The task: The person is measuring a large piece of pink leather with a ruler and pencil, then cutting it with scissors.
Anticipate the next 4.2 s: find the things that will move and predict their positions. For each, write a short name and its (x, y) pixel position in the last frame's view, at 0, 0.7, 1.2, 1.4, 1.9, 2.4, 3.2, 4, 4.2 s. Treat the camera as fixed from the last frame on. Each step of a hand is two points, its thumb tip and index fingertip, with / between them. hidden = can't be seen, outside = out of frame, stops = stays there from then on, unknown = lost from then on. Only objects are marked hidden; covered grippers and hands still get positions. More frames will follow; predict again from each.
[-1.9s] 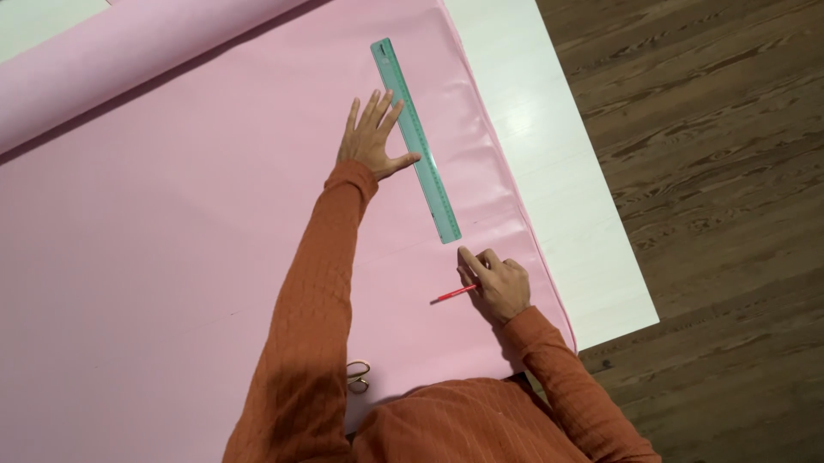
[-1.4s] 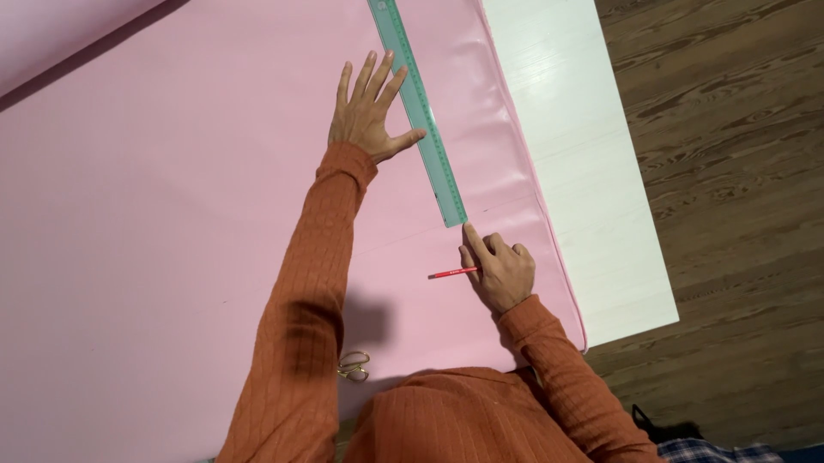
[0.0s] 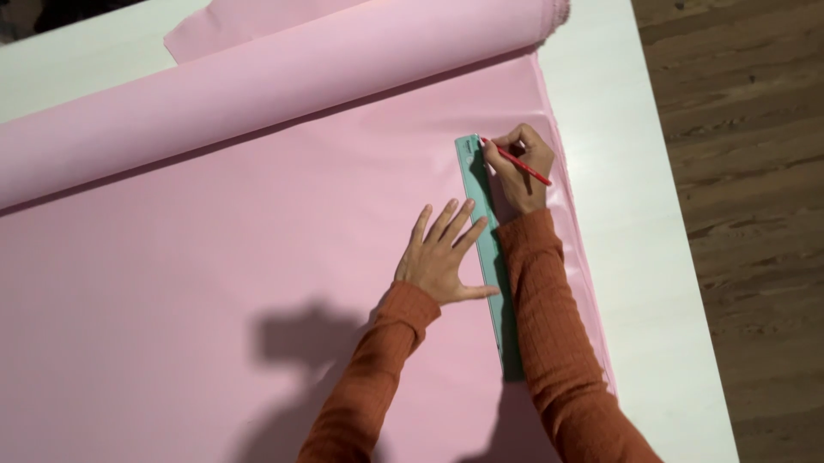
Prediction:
green plastic ruler: (492, 257) (486, 252) (489, 253) (488, 263) (402, 310) (292, 330) (304, 309) stops
red pencil: (516, 162) (512, 165) (510, 166) (527, 166) (623, 318) outside outside outside outside
left hand: (497, 296)/(484, 216) (492, 293)/(476, 215) (495, 292)/(480, 215) (494, 300)/(479, 221) (409, 340)/(380, 265) (305, 361)/(268, 293) (312, 343)/(293, 263) (316, 351)/(297, 261) (316, 352)/(299, 262)
right hand: (489, 143)/(498, 150) (483, 142)/(491, 149) (484, 143)/(491, 151) (499, 141)/(507, 148) (579, 296)/(589, 305) outside outside outside/(361, 448) outside/(355, 436)

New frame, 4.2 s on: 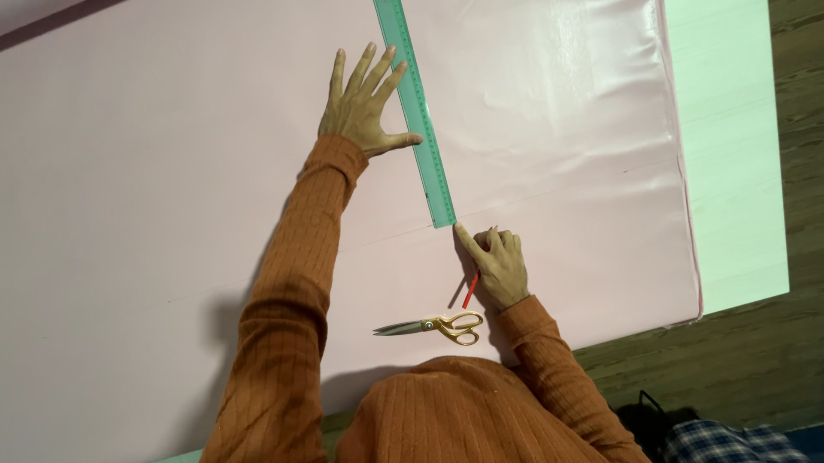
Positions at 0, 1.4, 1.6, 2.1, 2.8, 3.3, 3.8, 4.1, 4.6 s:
green plastic ruler: (415, 107) (415, 104) (416, 103) (416, 101) (421, 107) (434, 126) (433, 155) (331, 155) (306, 177)
red pencil: (476, 277) outside outside outside (499, 60) (520, 268) (502, 288) (511, 321) (530, 291)
left hand: (425, 151)/(404, 63) (423, 150)/(407, 66) (423, 150)/(408, 67) (423, 148)/(407, 64) (425, 145)/(411, 61) (435, 158)/(406, 88) (418, 197)/(395, 145) (345, 171)/(292, 125) (326, 204)/(279, 139)
right hand: (474, 251)/(460, 224) outside outside outside (472, 32)/(479, 46) (509, 233)/(499, 220) (492, 256)/(489, 240) (503, 291)/(495, 270) (516, 254)/(503, 248)

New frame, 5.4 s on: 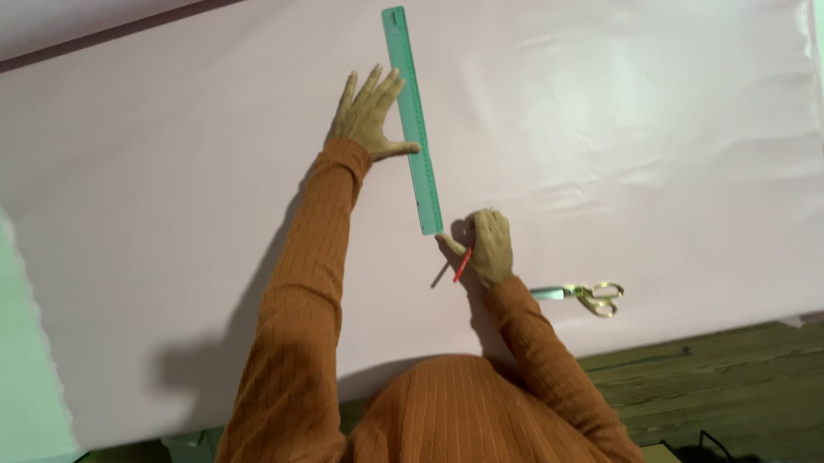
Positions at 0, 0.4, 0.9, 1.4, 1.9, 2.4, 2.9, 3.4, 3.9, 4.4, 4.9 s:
green plastic ruler: (413, 121) (418, 119) (417, 113) (417, 111) (419, 114) (421, 106) (419, 106) (420, 103) (419, 102) (424, 110) (434, 133)
red pencil: (465, 260) (467, 258) (466, 256) (466, 253) (468, 256) (500, 249) (455, 8) (450, 14) (449, 11) (485, 10) (570, 277)
left hand: (421, 158)/(399, 82) (426, 149)/(405, 72) (424, 153)/(407, 70) (425, 150)/(408, 66) (427, 151)/(410, 66) (427, 150)/(412, 64) (425, 154)/(413, 71) (427, 151)/(413, 72) (425, 150)/(412, 69) (428, 153)/(415, 73) (439, 171)/(417, 108)
right hand: (440, 239)/(471, 229) (442, 233)/(473, 227) (443, 228)/(473, 225) (444, 224)/(473, 222) (446, 227)/(475, 224) (503, 194)/(493, 210) outside outside/(444, 3) outside/(446, 1) outside (552, 249)/(550, 245)

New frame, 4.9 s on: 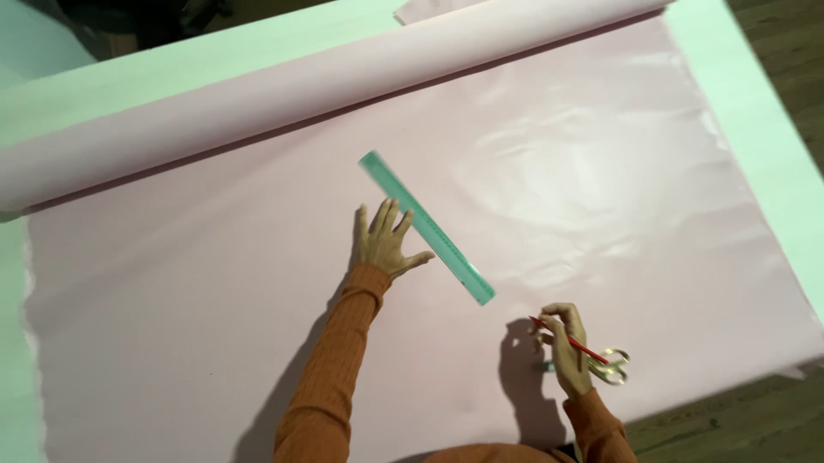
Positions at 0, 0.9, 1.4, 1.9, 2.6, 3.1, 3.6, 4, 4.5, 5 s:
green plastic ruler: (426, 228) (534, 172) (574, 119) (589, 108) (590, 105) (589, 103) (593, 98) (592, 102) (592, 103) (602, 102)
red pencil: (570, 341) (687, 296) (675, 186) (657, 143) (655, 142) (652, 142) (672, 127) (551, 87) (535, 92) (681, 60)
left hand: (435, 258)/(410, 210) (542, 218)/(515, 185) (570, 168)/(543, 135) (578, 168)/(551, 127) (580, 166)/(553, 122) (579, 165)/(554, 119) (579, 162)/(552, 117) (574, 164)/(547, 126) (572, 171)/(541, 139) (585, 165)/(560, 121)
right hand: (549, 316)/(545, 312) (676, 263)/(664, 255) (675, 155)/(662, 146) (654, 111)/(652, 98) (656, 110)/(650, 95) (661, 112)/(651, 93) (669, 95)/(672, 85) (539, 94)/(539, 91) (523, 100)/(527, 97) (655, 78)/(670, 70)

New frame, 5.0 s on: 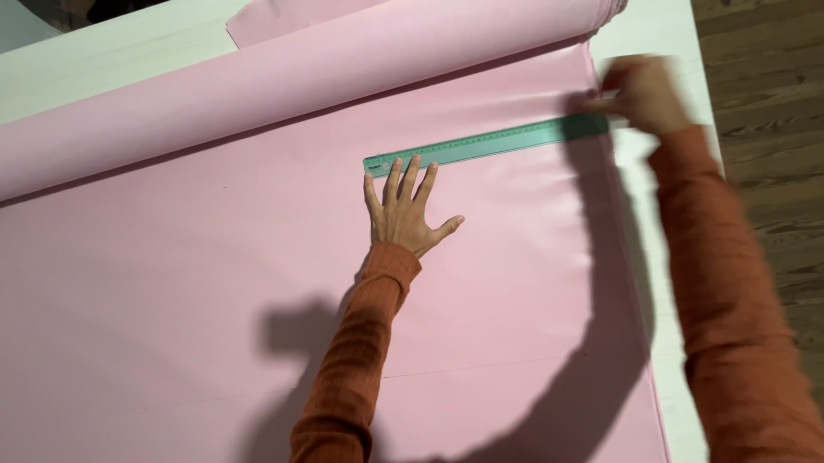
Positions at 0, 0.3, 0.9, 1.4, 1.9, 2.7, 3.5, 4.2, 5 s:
green plastic ruler: (487, 144) (480, 161) (341, 220) (324, 198) (324, 194) (326, 191) (345, 190) (331, 196) (356, 224)
red pencil: (613, 81) (815, 149) (496, 255) (439, 221) (444, 214) (448, 213) (275, 180) (386, 155) (636, 432)
left hand: (462, 222)/(432, 166) (455, 228)/(429, 180) (326, 275)/(299, 233) (312, 265)/(283, 217) (313, 263)/(283, 213) (314, 262)/(283, 211) (317, 261)/(290, 217) (321, 263)/(293, 212) (315, 364)/(292, 331)
right hand: (579, 105)/(600, 95) (784, 127)/(788, 128) (484, 252)/(473, 228) (422, 210)/(414, 187) (423, 204)/(416, 179) (430, 205)/(424, 179) (263, 188)/(267, 184) (377, 174)/(382, 162) (619, 416)/(616, 386)

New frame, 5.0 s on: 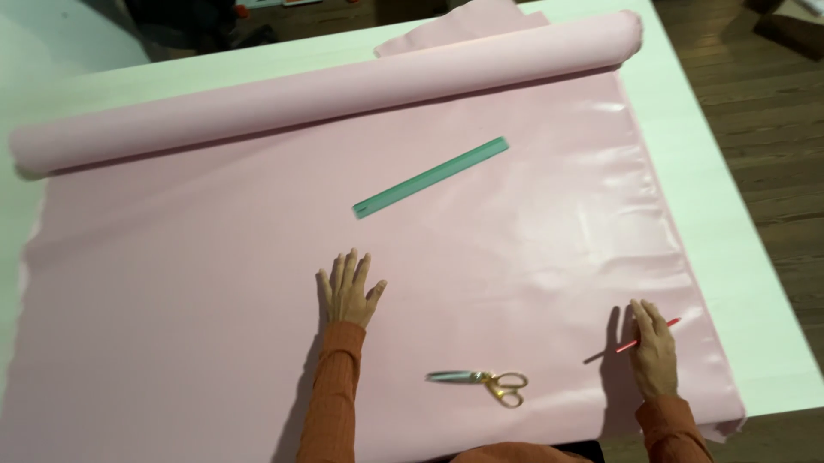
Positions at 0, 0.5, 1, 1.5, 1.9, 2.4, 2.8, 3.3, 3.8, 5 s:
green plastic ruler: (431, 177) (431, 177) (431, 177) (431, 177) (431, 177) (433, 176) (379, 221) (295, 271) (294, 253) (293, 260)
red pencil: (648, 334) (653, 338) (652, 317) (662, 316) (518, 295) (442, 207) (365, 269) (373, 314) (344, 386) (342, 350)
left hand: (385, 283)/(368, 255) (357, 347)/(324, 320) (361, 350)/(326, 323) (361, 393)/(340, 350) (332, 421)/(338, 376) (336, 389)/(335, 380) (326, 360)/(326, 339) (267, 287)/(255, 262) (308, 261)/(300, 217) (307, 274)/(303, 223)
right hand: (634, 324)/(631, 302) (633, 318)/(640, 309) (634, 302)/(644, 288) (655, 308)/(661, 323) (511, 290)/(507, 274) (435, 201)/(429, 186) (363, 274)/(348, 247) (367, 323)/(350, 297) (323, 414)/(315, 370) (326, 352)/(333, 327)

